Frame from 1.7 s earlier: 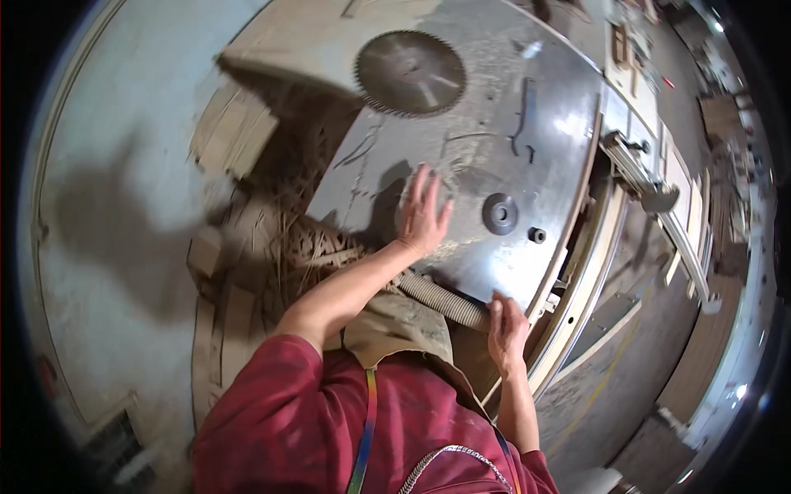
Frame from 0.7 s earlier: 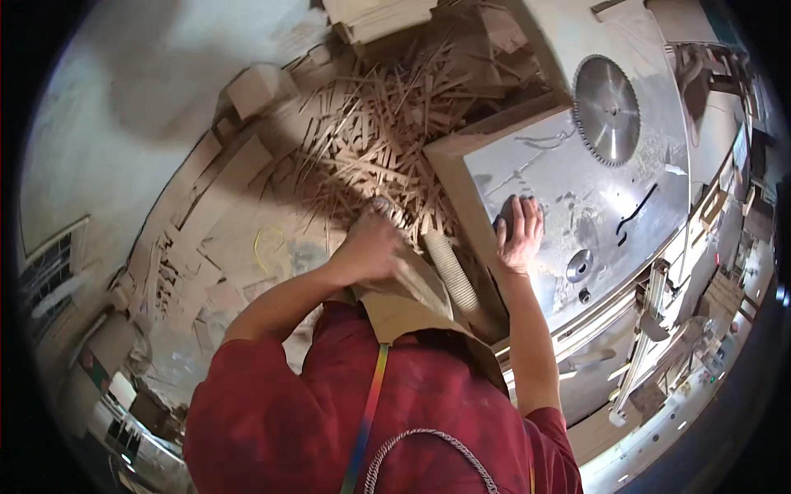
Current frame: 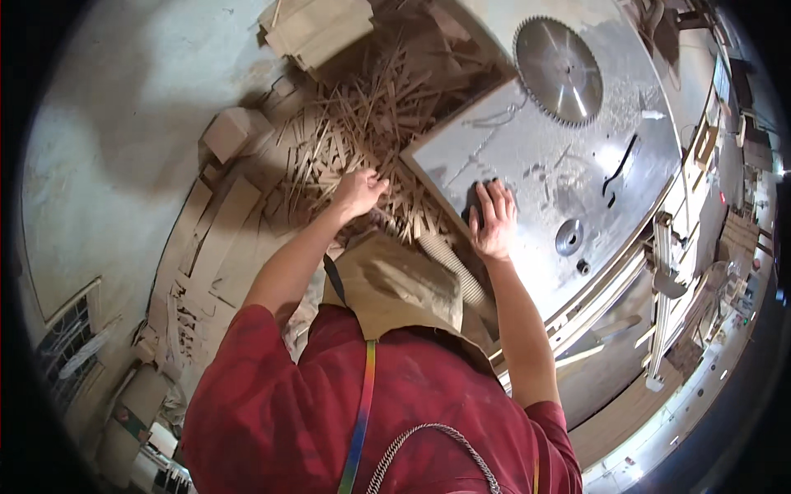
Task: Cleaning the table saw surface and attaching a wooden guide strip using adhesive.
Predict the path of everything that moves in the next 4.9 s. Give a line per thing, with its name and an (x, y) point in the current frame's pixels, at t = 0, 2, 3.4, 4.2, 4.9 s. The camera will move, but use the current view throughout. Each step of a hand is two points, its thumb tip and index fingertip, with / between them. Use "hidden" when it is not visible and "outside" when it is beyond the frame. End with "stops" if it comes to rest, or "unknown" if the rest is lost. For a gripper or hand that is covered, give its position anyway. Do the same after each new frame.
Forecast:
corrugated dust extraction hose: (450, 264) (450, 264) (450, 264) (450, 264) (405, 215)
bunch of thin wood scraps: (402, 204) (340, 202) (310, 190) stops
left hand: (392, 179)/(381, 177) (317, 283)/(308, 275) (308, 274)/(301, 269) (309, 281)/(302, 275) (389, 198)/(390, 199)
right hand: (482, 208)/(488, 182) (363, 211)/(382, 200) (416, 213)/(429, 200) (356, 204)/(355, 199) (402, 232)/(419, 215)

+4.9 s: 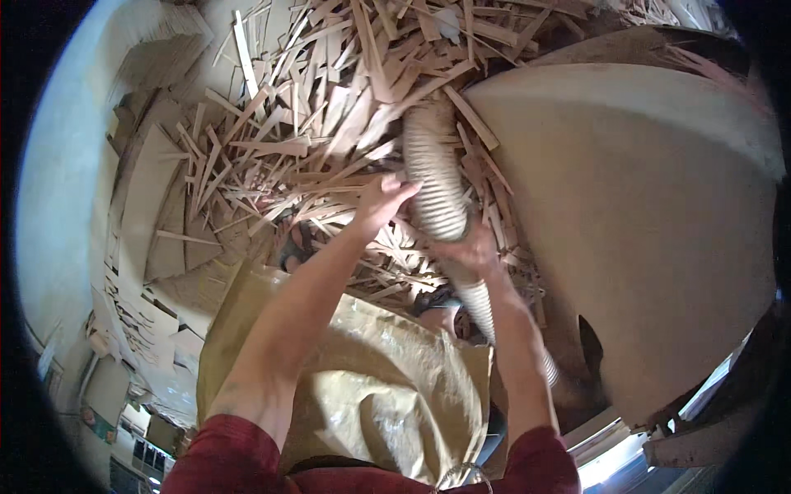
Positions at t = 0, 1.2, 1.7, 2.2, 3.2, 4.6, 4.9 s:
corrugated dust extraction hose: (441, 212) (471, 216) (478, 219) (539, 243) (660, 466) stops
left hand: (422, 183)/(420, 183) (458, 173)/(447, 142) (433, 149)/(419, 129) (444, 148)/(418, 142) (502, 348)/(506, 319) (542, 368)/(532, 348) (549, 431)/(533, 429)
right hand: (437, 251)/(465, 216) (454, 268)/(496, 217) (437, 263)/(464, 221) (455, 265)/(471, 230) (558, 361)/(542, 369) (531, 383)/(523, 362) (558, 440)/(550, 420)

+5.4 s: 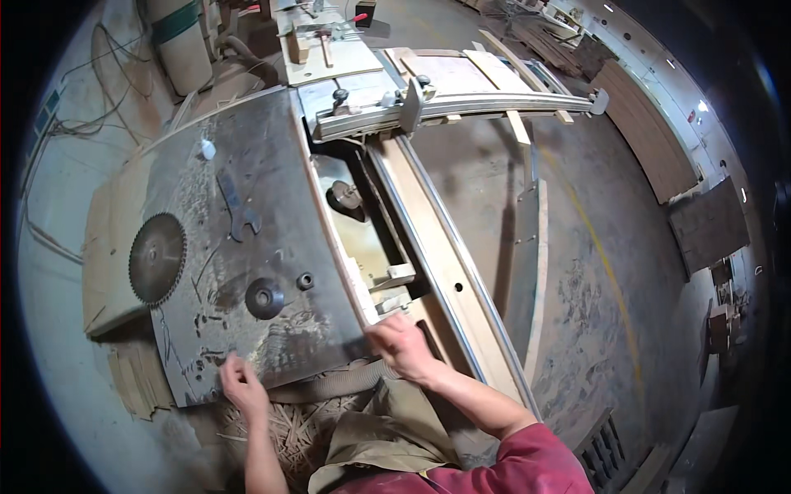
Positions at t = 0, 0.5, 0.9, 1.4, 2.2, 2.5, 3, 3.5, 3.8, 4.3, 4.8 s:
left hand: (256, 364)/(248, 356) (246, 342)/(235, 337) (253, 342)/(238, 335) (255, 341)/(237, 333) (247, 348)/(232, 341) (247, 351)/(233, 344) (305, 198)/(300, 178) (335, 173)/(323, 151) (333, 172)/(321, 150) unknown
right hand: (388, 335)/(383, 327) (353, 334)/(351, 328) (290, 324)/(287, 315) (353, 273)/(352, 268) (347, 213)/(339, 196) (345, 203)/(338, 188) (344, 204)/(339, 189) (340, 211)/(335, 194) (346, 219)/(337, 200) (372, 284)/(360, 263) (374, 278)/(361, 257)

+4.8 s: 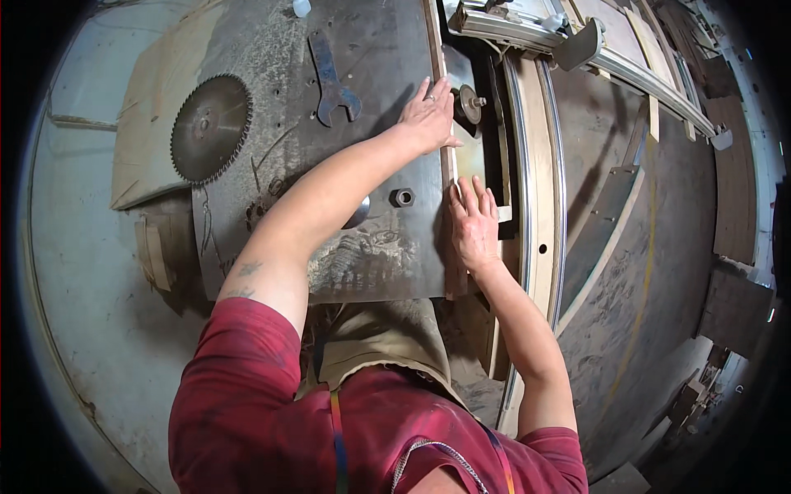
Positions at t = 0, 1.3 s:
left hand: (464, 136)/(455, 90) (455, 158)/(448, 101)
right hand: (467, 215)/(460, 187) (461, 276)/(458, 251)

